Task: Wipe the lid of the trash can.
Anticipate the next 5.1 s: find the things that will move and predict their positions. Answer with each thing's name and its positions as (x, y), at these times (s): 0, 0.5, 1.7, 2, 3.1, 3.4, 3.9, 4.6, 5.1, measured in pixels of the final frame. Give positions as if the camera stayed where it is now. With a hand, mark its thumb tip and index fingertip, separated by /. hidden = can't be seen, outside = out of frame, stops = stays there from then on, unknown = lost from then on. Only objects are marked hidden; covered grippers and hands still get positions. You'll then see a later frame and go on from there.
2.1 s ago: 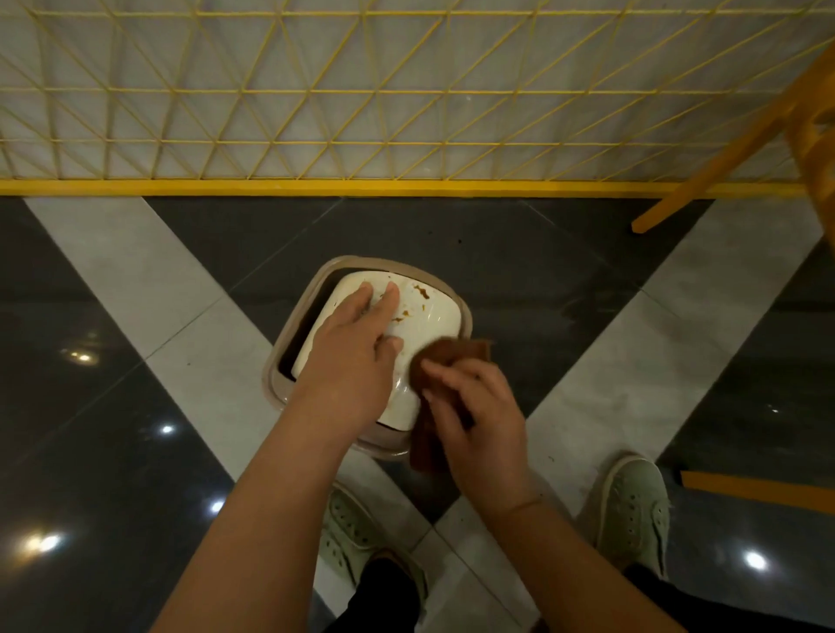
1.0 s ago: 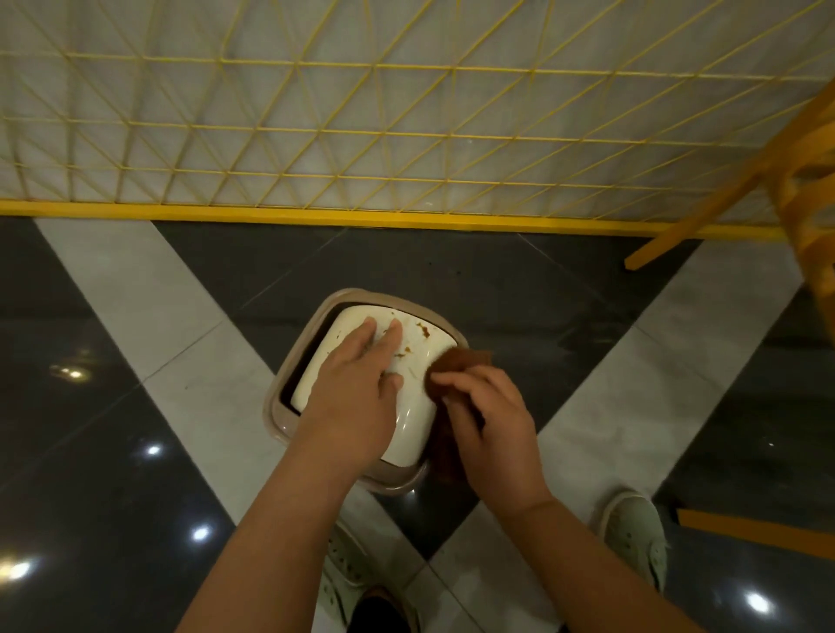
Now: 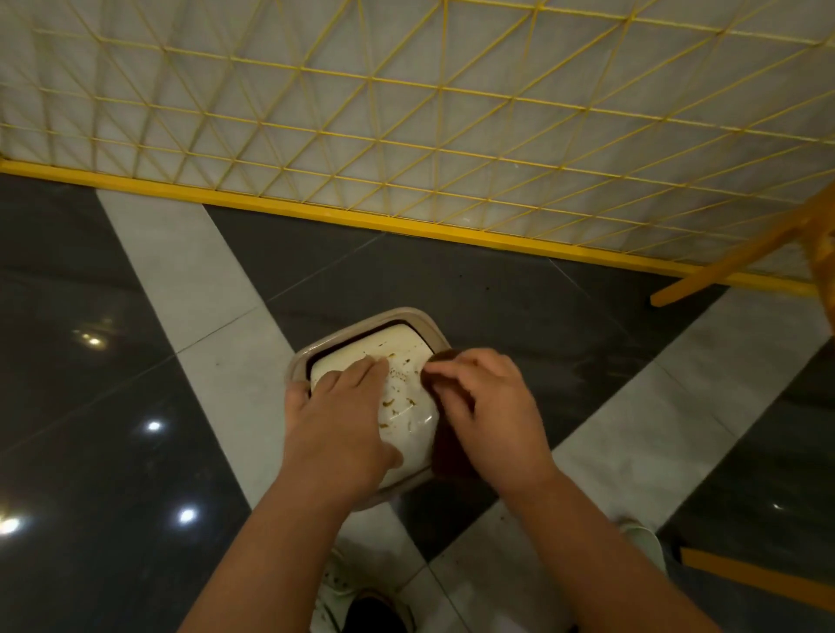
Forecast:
brown cloth: (446, 420) (428, 385) (450, 409) (463, 398) (498, 398) (463, 407) (449, 392) (454, 357) (471, 364)
trash can with white swing lid: (376, 405) (372, 406) (371, 393) (391, 383) (418, 376) (425, 372) (422, 372) (414, 374) (414, 374)
left hand: (409, 437)/(386, 341) (392, 440)/(388, 344) (382, 440)/(313, 339) (402, 424)/(346, 321) (420, 422)/(370, 315) (417, 420)/(366, 311) stops
right hand: (438, 383)/(424, 367) (420, 396)/(404, 376) (442, 382)/(434, 360) (453, 364)/(444, 344) (507, 370)/(502, 347) (459, 415)/(451, 386) (444, 418)/(433, 391) (450, 352)/(440, 335) (470, 350)/(460, 335)

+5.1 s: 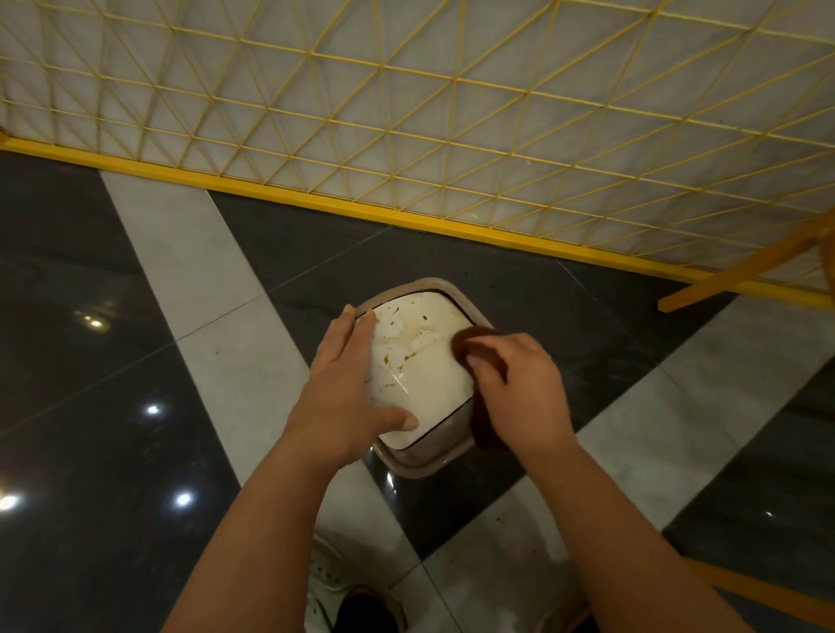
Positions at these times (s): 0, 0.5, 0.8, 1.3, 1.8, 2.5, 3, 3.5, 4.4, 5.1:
brown cloth: (475, 365) (445, 407) (467, 365) (462, 354) (457, 371) (503, 368) (490, 360) (463, 330) (510, 391) (495, 382)
trash can with white swing lid: (416, 373) (426, 378) (425, 381) (434, 374) (442, 376) (445, 379) (443, 380) (442, 374) (449, 380) (450, 378)
left hand: (416, 419)/(367, 307) (409, 415)/(365, 329) (404, 415)/(360, 327) (414, 396)/(371, 341) (414, 384)/(375, 318) (413, 383)/(376, 319) stops
right hand: (474, 351)/(465, 335) (435, 432)/(424, 407) (463, 360)/(456, 341) (461, 359)/(455, 338) (452, 397)/(444, 372) (505, 364)/(497, 355) (489, 355)/(491, 334) (461, 330)/(466, 306) (515, 387)/(504, 371) (490, 388)/(485, 362)

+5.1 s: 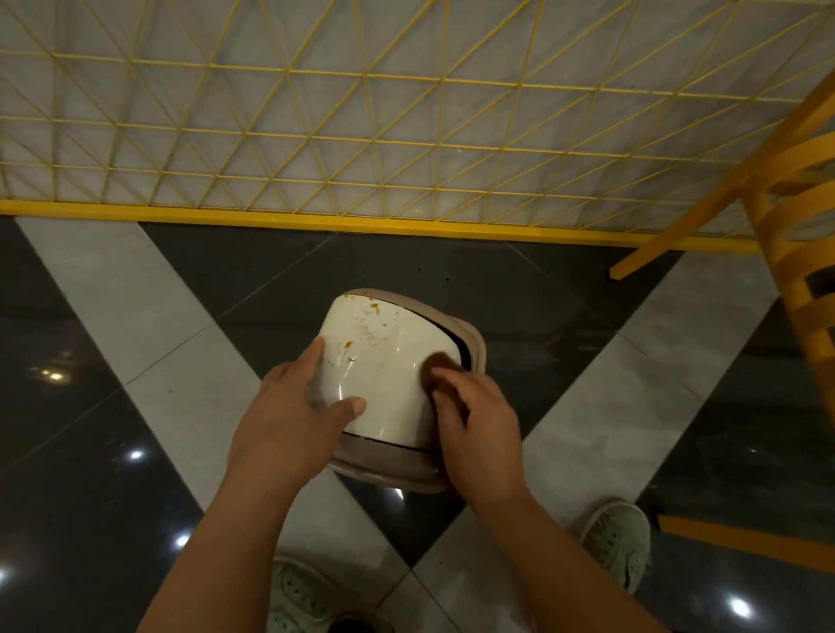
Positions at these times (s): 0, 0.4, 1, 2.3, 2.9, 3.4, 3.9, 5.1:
brown cloth: (440, 381) (443, 418) (444, 386) (491, 428) (487, 423) (474, 451) (441, 387) (433, 331)
trash can with white swing lid: (394, 385) (401, 386) (401, 388) (412, 387) (413, 386) (416, 386) (411, 388) (404, 398)
left hand: (357, 394)/(315, 333) (358, 395)/(320, 331) (361, 393)/(322, 331) (370, 390)/(333, 327) (371, 388)/(332, 325) (372, 386)/(335, 326) (373, 387)/(333, 325) (373, 390)/(280, 328)
right hand: (435, 389)/(428, 363) (430, 452)/(413, 432) (441, 400)/(432, 376) (500, 422)/(492, 398) (498, 401)/(492, 369) (478, 420)/(480, 394) (435, 397)/(431, 369) (427, 310)/(418, 294)

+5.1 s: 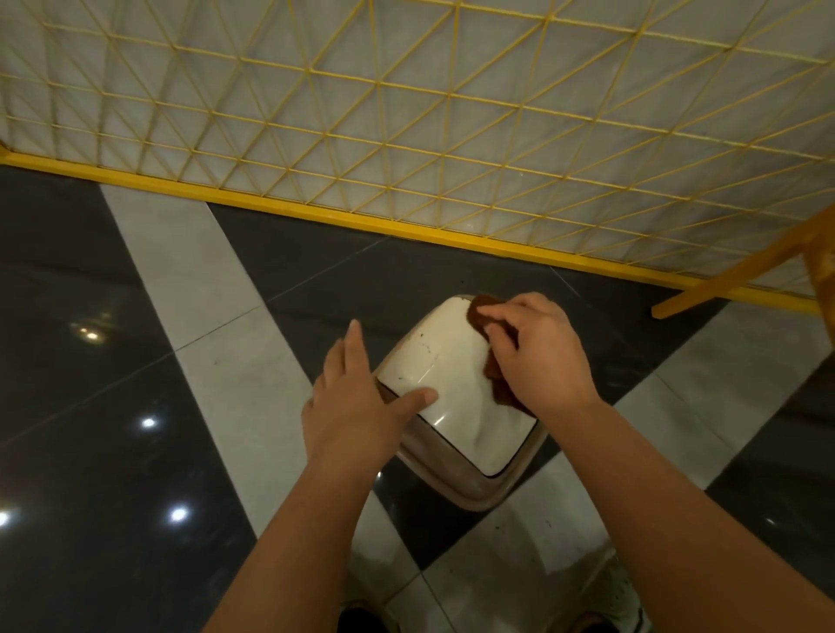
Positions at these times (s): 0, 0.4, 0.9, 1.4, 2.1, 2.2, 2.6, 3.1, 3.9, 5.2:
brown cloth: (493, 339) (507, 363) (461, 340) (472, 339) (440, 346) (456, 335) (502, 332) (492, 360) (553, 332) (593, 357)
trash can with white swing lid: (459, 398) (455, 397) (448, 396) (451, 397) (455, 400) (452, 403) (455, 400) (461, 394) (485, 369) (457, 387)
left hand: (432, 386)/(352, 316) (443, 421)/(385, 358) (420, 416)/(378, 334) (421, 417)/(380, 331) (420, 411)/(386, 328) (421, 415)/(385, 328) (392, 358)/(389, 321) (407, 358)/(396, 322) (448, 362)/(417, 321) (417, 370)/(396, 306)
right hand: (491, 319)/(482, 303) (505, 317)/(500, 299) (442, 352)/(428, 331) (462, 358)/(444, 338) (426, 414)/(396, 391) (431, 352)/(411, 330) (462, 364)/(451, 338) (483, 430)/(455, 395) (551, 303)/(539, 280) (600, 306)/(614, 287)

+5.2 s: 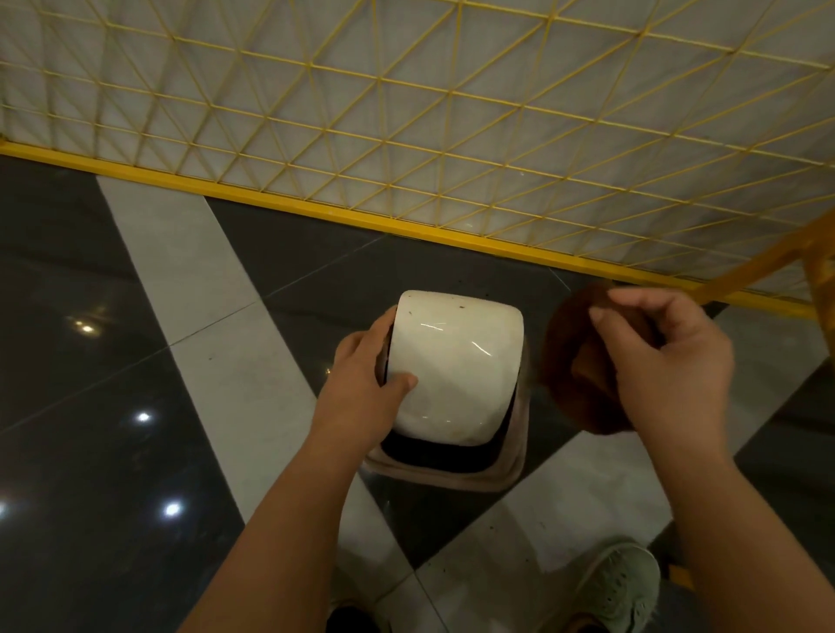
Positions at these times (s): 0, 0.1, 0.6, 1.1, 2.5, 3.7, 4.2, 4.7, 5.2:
brown cloth: (590, 359) (543, 331) (475, 319) (475, 313) (506, 371) (524, 378) (547, 407) (500, 341) (481, 310)
trash can with white swing lid: (453, 386) (452, 387) (443, 394) (446, 393) (438, 420) (456, 415) (462, 414) (452, 412) (446, 415)
left hand: (412, 368)/(392, 304) (419, 367)/(394, 303) (425, 367)/(397, 299) (424, 365)/(401, 295) (492, 431)/(431, 333) (483, 430)/(425, 323) (489, 423)/(428, 325) (491, 419)/(427, 323) (491, 414)/(427, 322)
right hand: (598, 308)/(612, 288) (543, 294)/(559, 276) (424, 330)/(419, 311) (411, 332)/(404, 322) (494, 393)/(484, 364) (522, 344)/(505, 342) (548, 365)/(531, 379) (497, 348)/(490, 328) (448, 332)/(438, 315)

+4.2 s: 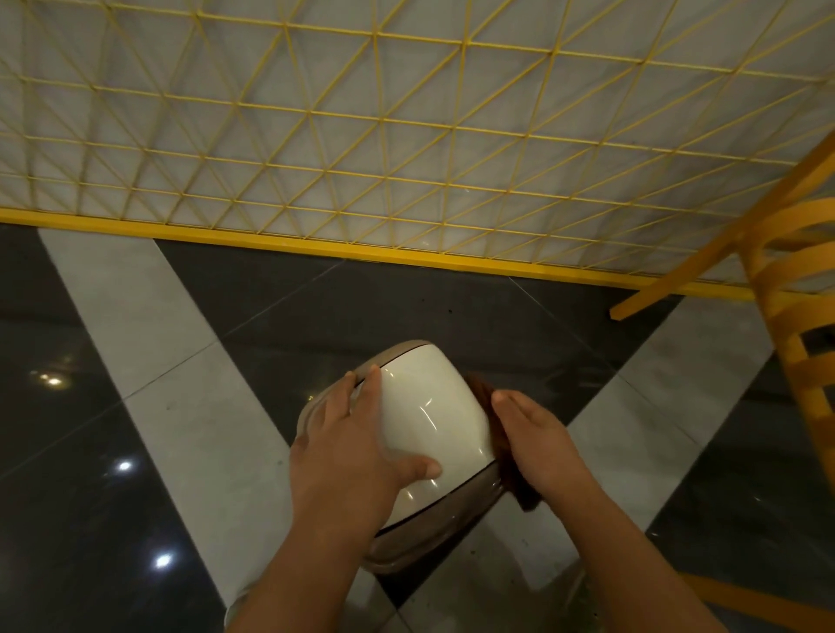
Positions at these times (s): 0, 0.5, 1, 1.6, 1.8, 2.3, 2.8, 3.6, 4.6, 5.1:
brown cloth: (500, 431) (443, 369) (421, 340) (481, 430) (439, 377) (480, 409) (449, 338) (409, 375) (455, 422) (460, 370)
trash can with white swing lid: (410, 450) (400, 449) (393, 454) (397, 446) (395, 448) (397, 449) (404, 424) (388, 461) (424, 470) (435, 468)
left hand: (439, 457)/(369, 360) (441, 452)/(368, 358) (439, 447)/(367, 358) (442, 449)/(366, 358) (443, 449)/(365, 357) (444, 454)/(371, 357) (355, 424)/(335, 372) (342, 370)/(375, 355) (376, 406)/(380, 369) (386, 413)/(386, 373)
right hand: (497, 387)/(481, 403) (439, 378)/(433, 356) (388, 367)/(380, 349) (476, 453)/(472, 412) (433, 394)/(428, 365) (463, 434)/(460, 400) (445, 356)/(435, 333) (384, 439)/(371, 403) (435, 506)/(415, 455) (455, 376)/(448, 360)

